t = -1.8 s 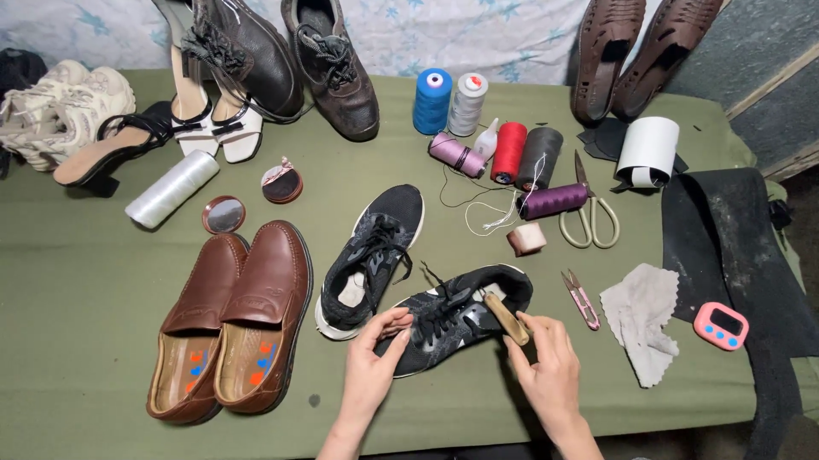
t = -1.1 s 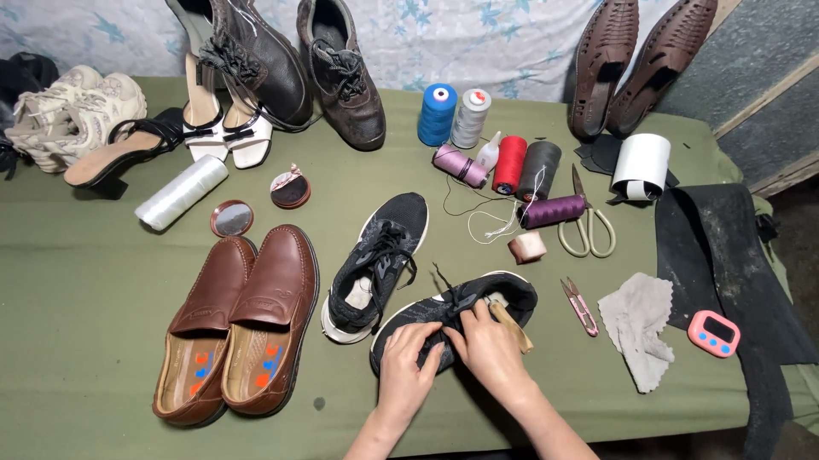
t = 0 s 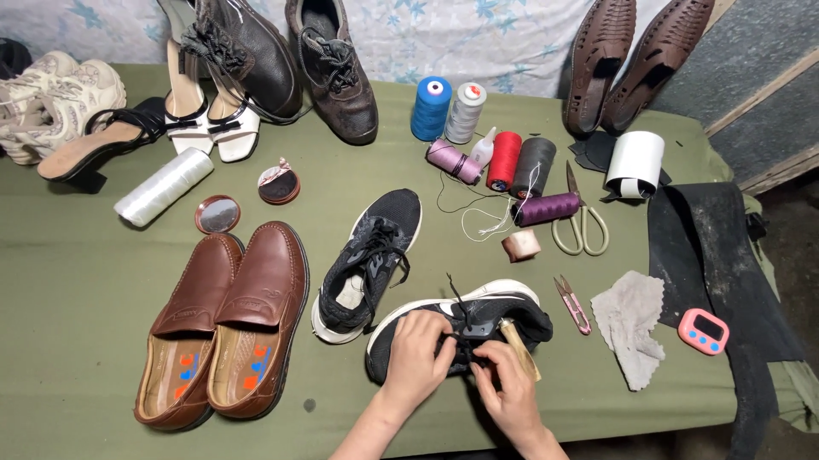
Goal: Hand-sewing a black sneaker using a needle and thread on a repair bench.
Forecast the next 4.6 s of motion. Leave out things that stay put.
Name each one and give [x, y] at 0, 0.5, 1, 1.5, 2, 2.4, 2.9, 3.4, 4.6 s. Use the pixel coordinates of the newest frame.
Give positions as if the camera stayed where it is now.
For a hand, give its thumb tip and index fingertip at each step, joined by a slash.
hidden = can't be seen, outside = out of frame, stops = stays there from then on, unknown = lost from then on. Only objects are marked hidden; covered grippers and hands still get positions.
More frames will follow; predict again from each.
length of white thread: [484, 222] [484, 222] [484, 222] [484, 222] [484, 222] [482, 221] [493, 276] [474, 292] [504, 293]
left hand: [451, 337]/[448, 334] [446, 335]/[443, 324] [468, 338]/[471, 320] [466, 332]/[466, 322] [460, 333]/[460, 324] [460, 333]/[458, 325] [457, 300]/[470, 310] [413, 307]/[417, 309] [464, 326]/[454, 299]
right hand: [476, 363]/[477, 354] [465, 359]/[464, 359] [437, 437]/[443, 432] [535, 232]/[522, 207] [547, 208]/[545, 210] [507, 209]/[509, 211] [529, 265]/[526, 267] [537, 286]/[537, 290] [546, 328]/[549, 329]

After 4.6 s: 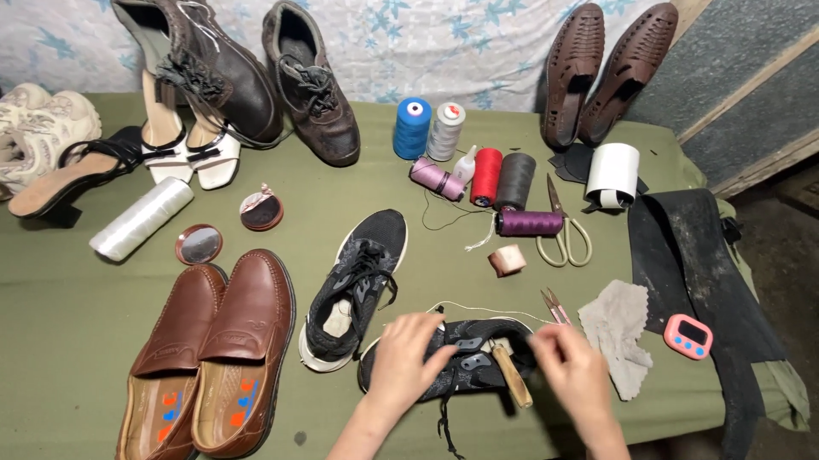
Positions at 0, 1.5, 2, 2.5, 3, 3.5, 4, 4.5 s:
black sneaker with white sole: [453, 358] [474, 392] stops
wooden-handled awl: [512, 376] [526, 413] stops
length of white thread: [493, 312] [535, 330] [533, 333] [530, 334] [526, 332] [530, 332] [514, 338] [507, 342]
left hand: [455, 347]/[443, 320] [501, 350]/[498, 351] [480, 351]/[483, 344] [495, 352]/[516, 347] [481, 352]/[481, 351] [494, 356]/[512, 348] [488, 349]/[489, 349] [485, 350]/[486, 356]
right hand: [536, 344]/[539, 344] [519, 427]/[525, 396] [517, 428]/[523, 396] [516, 429]/[522, 396] [515, 428]/[522, 395] [515, 427]/[521, 393] [517, 413]/[507, 406] [512, 418]/[507, 414]

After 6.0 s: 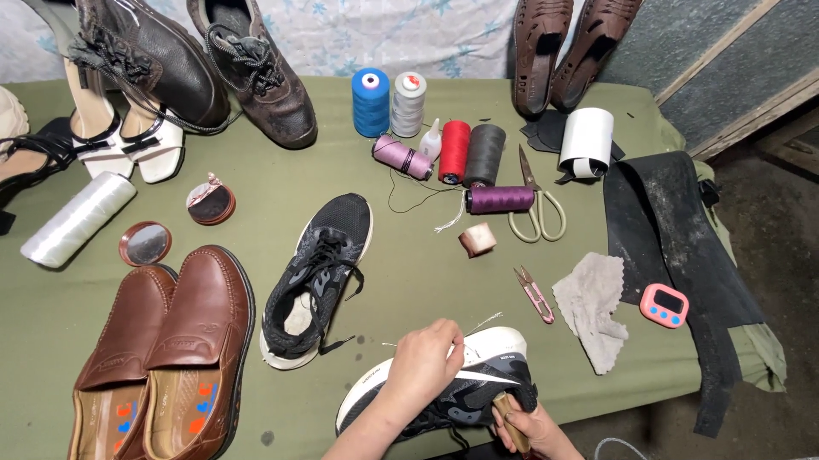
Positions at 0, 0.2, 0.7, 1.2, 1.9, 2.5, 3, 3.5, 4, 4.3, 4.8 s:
black sneaker with white sole: [454, 387] [450, 387] [448, 386] [441, 379] [438, 378] [429, 370] [400, 359] stops
wooden-handled awl: [511, 420] [508, 423] [512, 425] [510, 415] [507, 415] [504, 405] [465, 327] [486, 315] [488, 318] [491, 321] [477, 323]
length of white thread: [477, 327] [476, 328] [470, 331] [453, 333] [453, 334] [445, 319] [400, 299] [430, 313] stops
left hand: [457, 341]/[453, 347] [454, 336]/[455, 345] [448, 336]/[450, 341] [431, 329]/[442, 317] [448, 334]/[443, 338] [435, 318]/[431, 324] [390, 305]/[391, 308] [394, 303]/[400, 305] [396, 303]/[394, 311] [405, 307]/[397, 314] [401, 307]/[400, 308]
right hand: [503, 412]/[500, 426] [501, 420]/[499, 429] [501, 422]/[502, 424] [500, 409]/[490, 413] [495, 412]/[509, 414] [500, 404]/[483, 414] [464, 339]/[467, 321] [488, 319]/[493, 304] [485, 324]/[492, 309] [493, 325]/[497, 314] [468, 327]/[481, 315]

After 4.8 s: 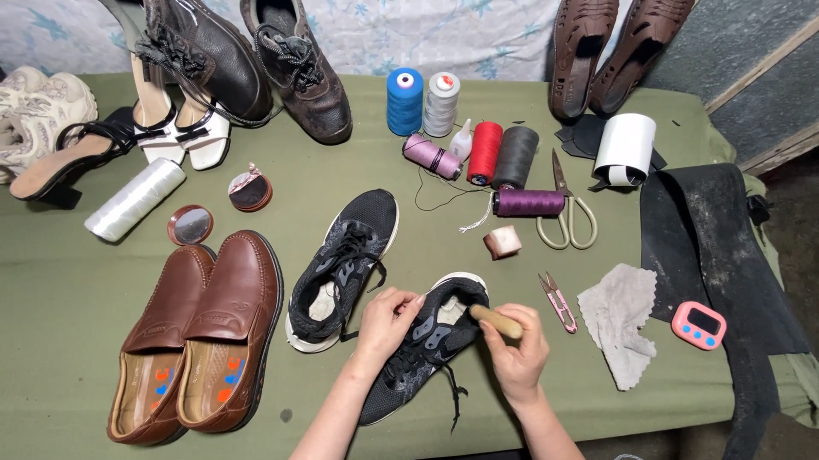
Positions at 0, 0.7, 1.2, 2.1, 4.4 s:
wooden-handled awl: [495, 321] [500, 329] [509, 331] [494, 347] hidden
left hand: [422, 300]/[421, 301] [422, 301]/[420, 306] [440, 307]/[434, 303] [450, 299]/[447, 300] unknown
right hand: [486, 324]/[501, 313] [504, 332]/[514, 321] [518, 334]/[526, 326] [500, 350]/[513, 340] [468, 323]/[459, 310]

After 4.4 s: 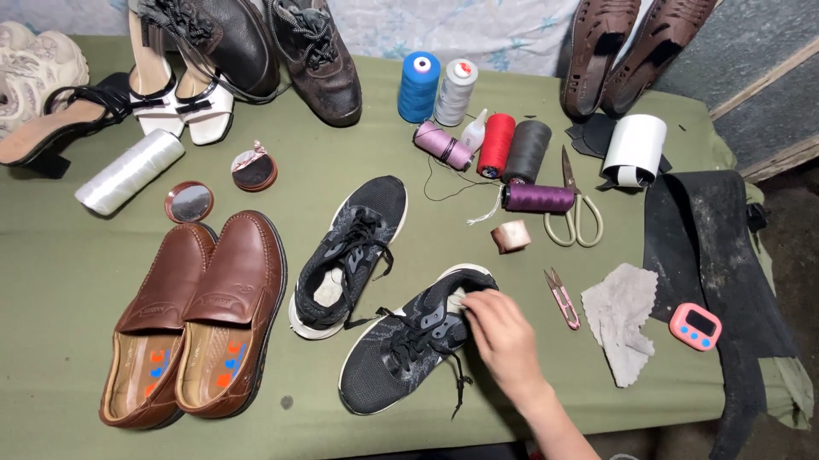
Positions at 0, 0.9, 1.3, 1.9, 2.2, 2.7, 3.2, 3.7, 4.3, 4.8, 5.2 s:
black sneaker with white sole: [416, 340] [449, 358] [450, 360] [448, 359] [448, 359] [421, 355] [418, 356] [418, 356] [426, 343] [414, 340] [408, 340]
length of white thread: [459, 303] [443, 313] [445, 312] [446, 309] [443, 307] [471, 316] [469, 308] [395, 306] [354, 307] stops
right hand: [475, 316]/[467, 302] [508, 341]/[504, 346] [494, 331]/[494, 344] [499, 331]/[495, 338] [498, 337]/[493, 339] [552, 324]/[550, 344] [508, 309]/[501, 310] [504, 304]/[499, 302] [509, 298]/[505, 282] [475, 321]/[483, 297] [439, 354]/[433, 338]

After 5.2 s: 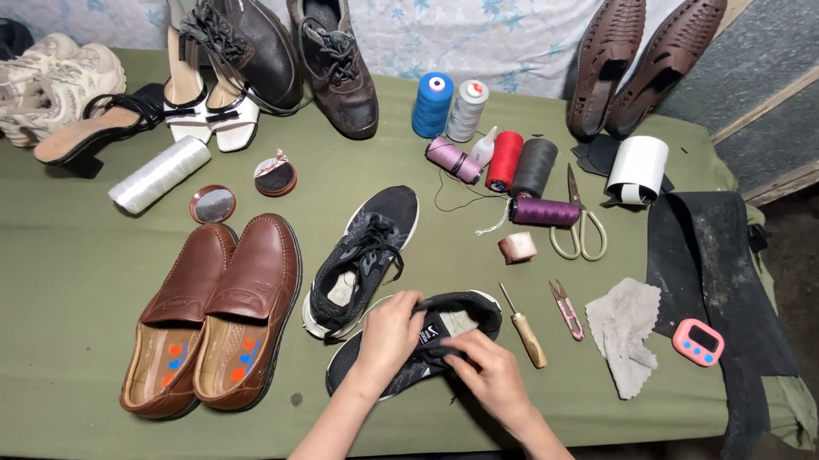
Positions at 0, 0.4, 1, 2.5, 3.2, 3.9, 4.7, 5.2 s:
black sneaker with white sole: [420, 342] [420, 345] [422, 345] [424, 342] [425, 343] [425, 344] [440, 357] [441, 358]
wooden-handled awl: [527, 336] [527, 336] [527, 336] [476, 335] [475, 331] [473, 331] [495, 373] [494, 374]
left hand: [421, 313]/[421, 303] [427, 318]/[439, 315] [427, 323]/[426, 324] [424, 312]/[435, 304] [417, 312]/[430, 309] [418, 314]/[434, 310] [436, 374]/[450, 341] [439, 378]/[452, 346]
right hand: [450, 358]/[444, 341] [459, 370]/[449, 362] [475, 353]/[473, 334] [478, 345]/[474, 330] [478, 341]/[475, 325] [477, 343]/[474, 325] [494, 384]/[503, 363] [493, 385]/[501, 364]

